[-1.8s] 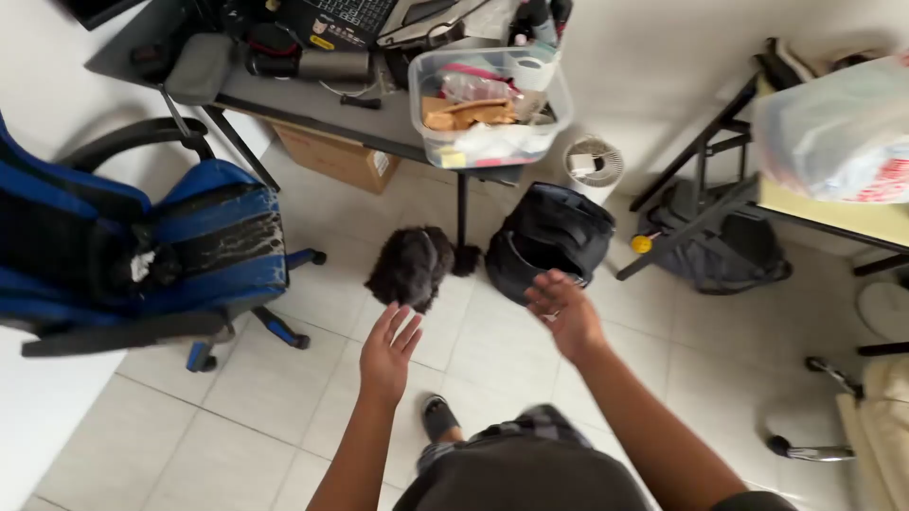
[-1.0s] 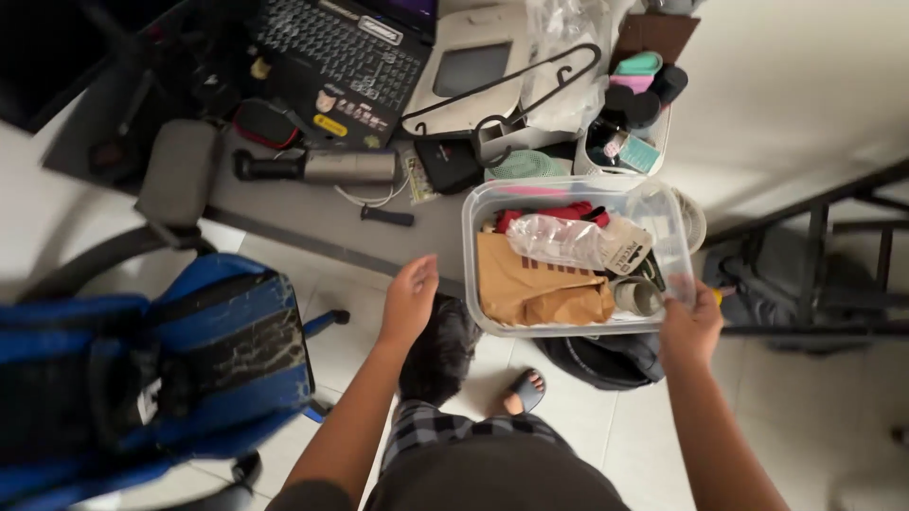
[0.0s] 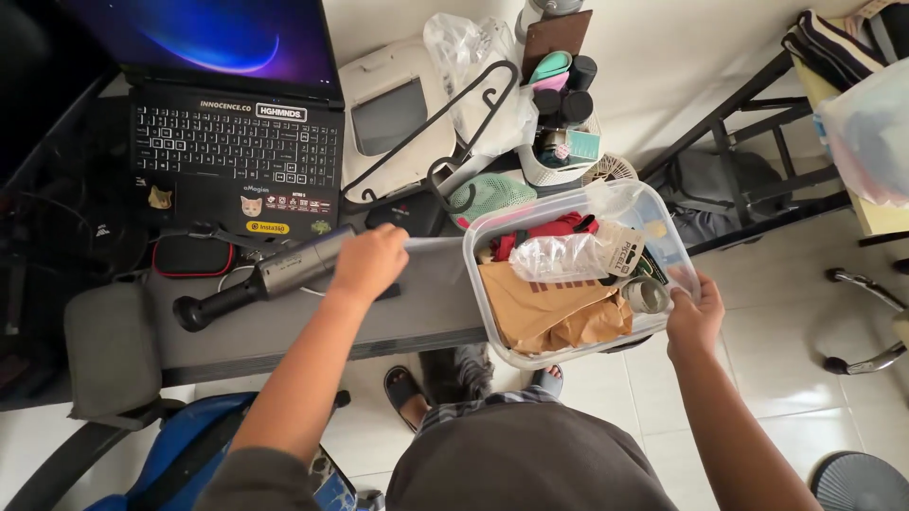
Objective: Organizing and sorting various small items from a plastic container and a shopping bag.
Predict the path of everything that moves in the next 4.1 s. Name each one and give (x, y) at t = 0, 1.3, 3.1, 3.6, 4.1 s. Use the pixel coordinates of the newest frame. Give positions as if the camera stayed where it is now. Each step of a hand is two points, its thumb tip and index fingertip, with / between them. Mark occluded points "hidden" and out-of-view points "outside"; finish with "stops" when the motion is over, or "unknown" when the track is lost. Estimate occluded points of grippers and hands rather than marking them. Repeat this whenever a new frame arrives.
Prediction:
clear plastic storage container: (579, 273) (582, 294) stops
colorful card in clear plastic sleeve: (423, 244) (541, 265) (639, 217) (591, 232) (584, 232)
left hand: (400, 250)/(397, 245) (523, 298)/(527, 275) unknown
right hand: (675, 287)/(683, 269) (601, 286)/(611, 252) (710, 246)/(713, 217) (656, 265)/(663, 236) (642, 248)/(652, 222)

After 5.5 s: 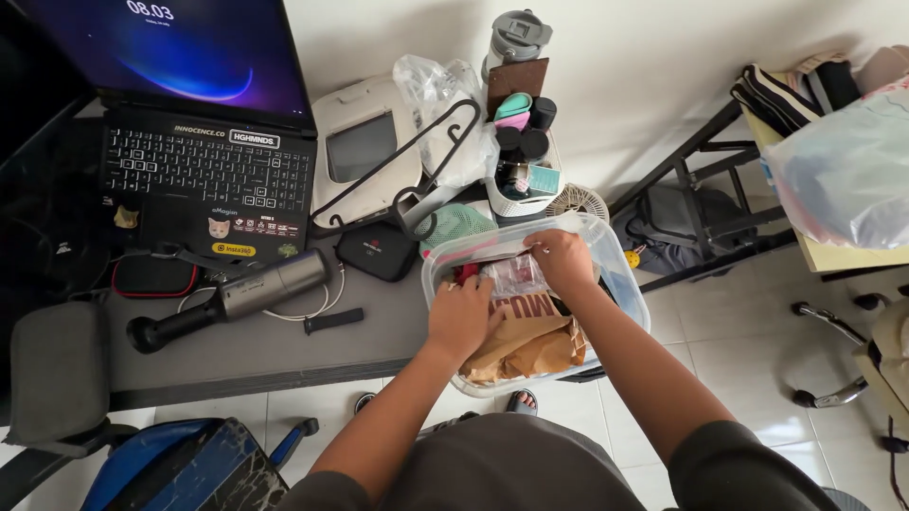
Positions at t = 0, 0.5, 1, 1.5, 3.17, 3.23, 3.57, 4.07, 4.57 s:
mint green mesh pouch with pink zipper: (457, 227) (457, 227) (461, 217) (484, 213) (500, 203) (498, 204) (535, 225) (560, 282) (551, 275)
left hand: (502, 312)/(486, 287) (473, 252)/(472, 240) (437, 227)/(438, 221) (432, 163)/(461, 157) (509, 243)/(494, 217) (509, 244)/(490, 213) (533, 266)/(524, 227) (568, 295)/(577, 267) (489, 226)/(495, 229)
right hand: (532, 250)/(526, 245) (527, 257)/(519, 251) (572, 278)/(563, 268) (577, 248)/(560, 207) unknown

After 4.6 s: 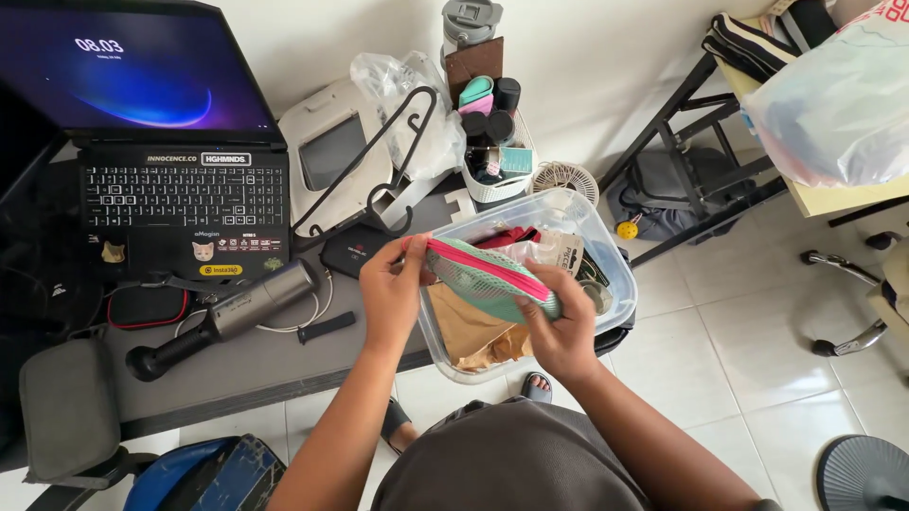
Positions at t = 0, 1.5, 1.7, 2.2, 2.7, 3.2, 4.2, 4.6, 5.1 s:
mint green mesh pouch with pink zipper: (490, 280) (515, 295) (510, 296) (510, 297) (512, 297) (515, 299) (515, 298) (516, 287) (504, 291)
left hand: (423, 240)/(433, 241) (467, 294)/(499, 269) (471, 294)/(495, 270) (466, 301)/(489, 274) (467, 310)/(491, 280) (472, 322)/(495, 289) (480, 322)/(497, 284) (484, 320)/(507, 292) (492, 320)/(485, 287)
right hand: (521, 294)/(523, 278) (573, 312)/(543, 296) (555, 302)/(539, 280) (533, 294)/(534, 284) (548, 286)/(543, 280) (558, 282)/(554, 279) (552, 283)/(553, 279) (539, 287)/(534, 277) (518, 311)/(517, 280)

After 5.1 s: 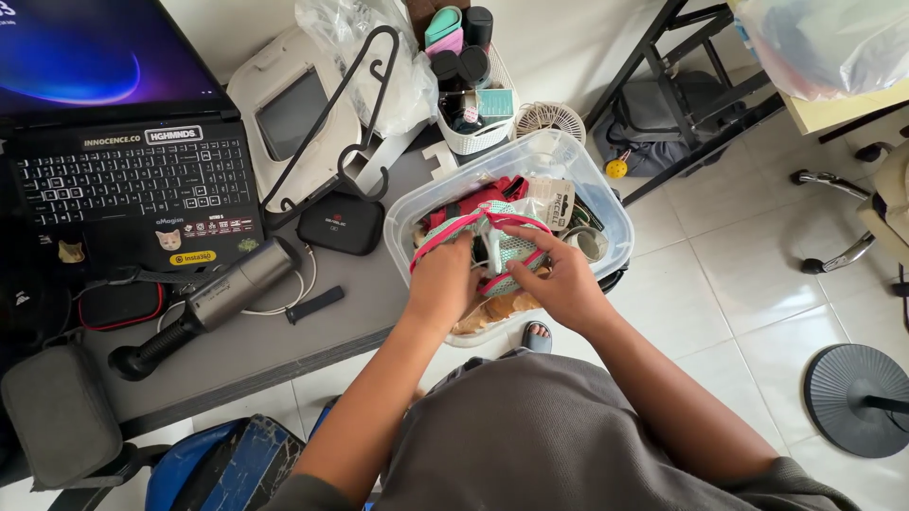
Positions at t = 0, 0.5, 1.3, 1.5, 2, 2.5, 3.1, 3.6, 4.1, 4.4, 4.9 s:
mint green mesh pouch with pink zipper: (490, 246) (490, 241) (494, 236) (490, 238) (483, 237) (492, 235) (482, 234) (433, 222) (433, 222) (433, 222) hidden
white charging cable: (477, 261) (472, 264) (489, 247) (476, 240) (488, 221) (255, 257) (358, 241) (328, 189) stops
left hand: (481, 276)/(468, 243) (477, 264)/(472, 250) (484, 258)/(488, 241) (472, 257)/(477, 242) (473, 265)/(494, 237) (147, 266)/(140, 243) (335, 265)/(332, 239) (186, 327)/(150, 304) outside outside (341, 504)/(338, 501)
right hand: (510, 265)/(503, 232) (521, 269)/(501, 227) (510, 260)/(513, 221) (519, 256)/(512, 224) (505, 265)/(510, 223) (515, 255)/(509, 211) (503, 236)/(497, 195) (484, 216)/(470, 184) (260, 418)/(251, 419) (316, 445)/(312, 451) (405, 357)/(409, 356)

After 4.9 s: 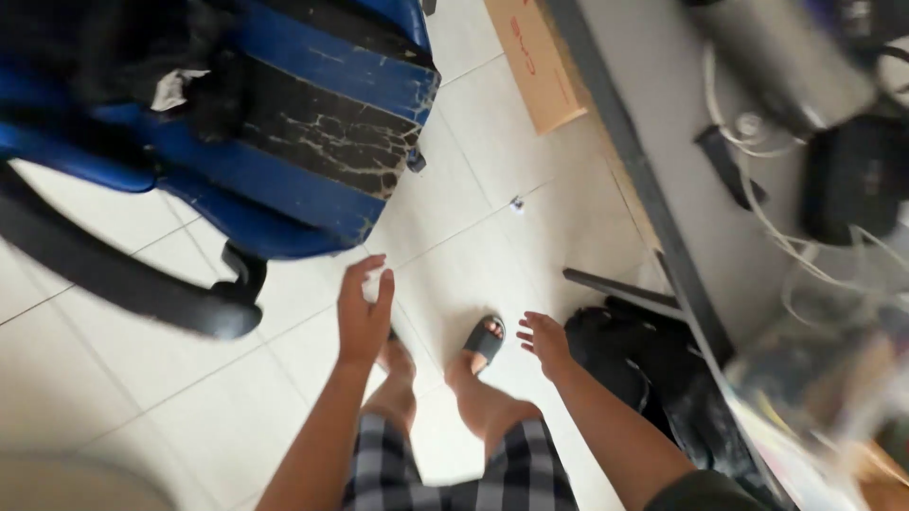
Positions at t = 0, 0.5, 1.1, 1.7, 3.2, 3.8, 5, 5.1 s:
small silver blister pack: (517, 204) (517, 204) (528, 201) (487, 277) (53, 396) (201, 431) (385, 451) (385, 430)
blue and black gaming chair: (199, 114) (199, 114) (199, 114) (199, 114) (385, 53) (419, 207) (588, 247) (588, 260)
left hand: (390, 273)/(385, 260) (407, 176)/(388, 138) (426, 172)/(410, 136) (483, 286)/(484, 272) outside outside (272, 509)/(310, 487) (287, 468)/(329, 434)
right hand: (532, 318)/(525, 314) (520, 231)/(519, 224) (521, 201)/(529, 194) (502, 274)/(515, 269) (300, 346)/(333, 284) outside/(400, 449) outside/(505, 455) (468, 488)/(500, 434)

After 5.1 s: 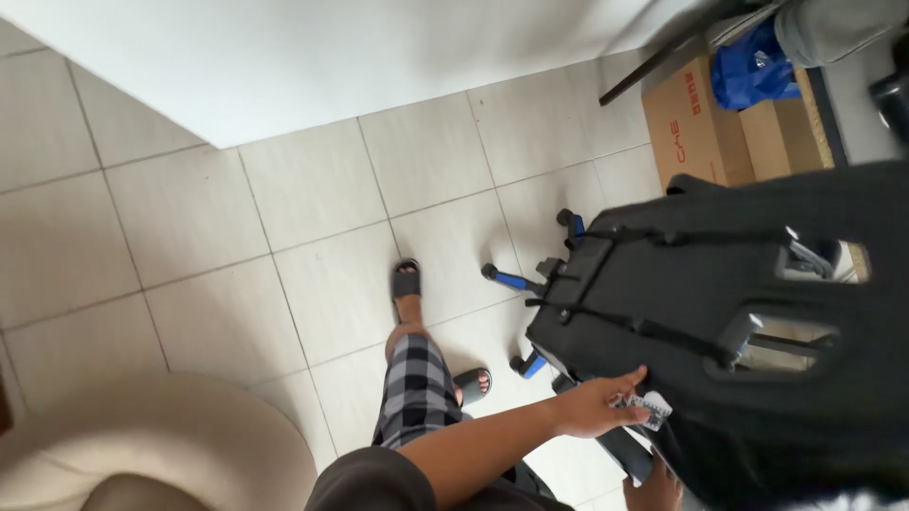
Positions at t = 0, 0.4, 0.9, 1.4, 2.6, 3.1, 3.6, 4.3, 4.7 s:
small silver blister pack: (646, 407) (523, 280) (511, 204) (529, 158) (540, 148) (570, 167) (654, 161) (767, 500) outside
blue and black gaming chair: (717, 326) (675, 340) stops
left hand: (644, 408)/(639, 400) (519, 285)/(517, 282) (509, 207)/(503, 204) (494, 146)/(488, 146) (495, 108)/(493, 107) (572, 111)/(575, 114) (662, 121)/(658, 127) (768, 467)/(768, 467) outside
right hand: (626, 477)/(654, 440) (515, 368)/(525, 364) (514, 210)/(518, 208) (537, 155)/(534, 156) (546, 149)/(544, 150) (577, 168)/(578, 170) (658, 169)/(661, 169) (764, 503)/(780, 509) outside

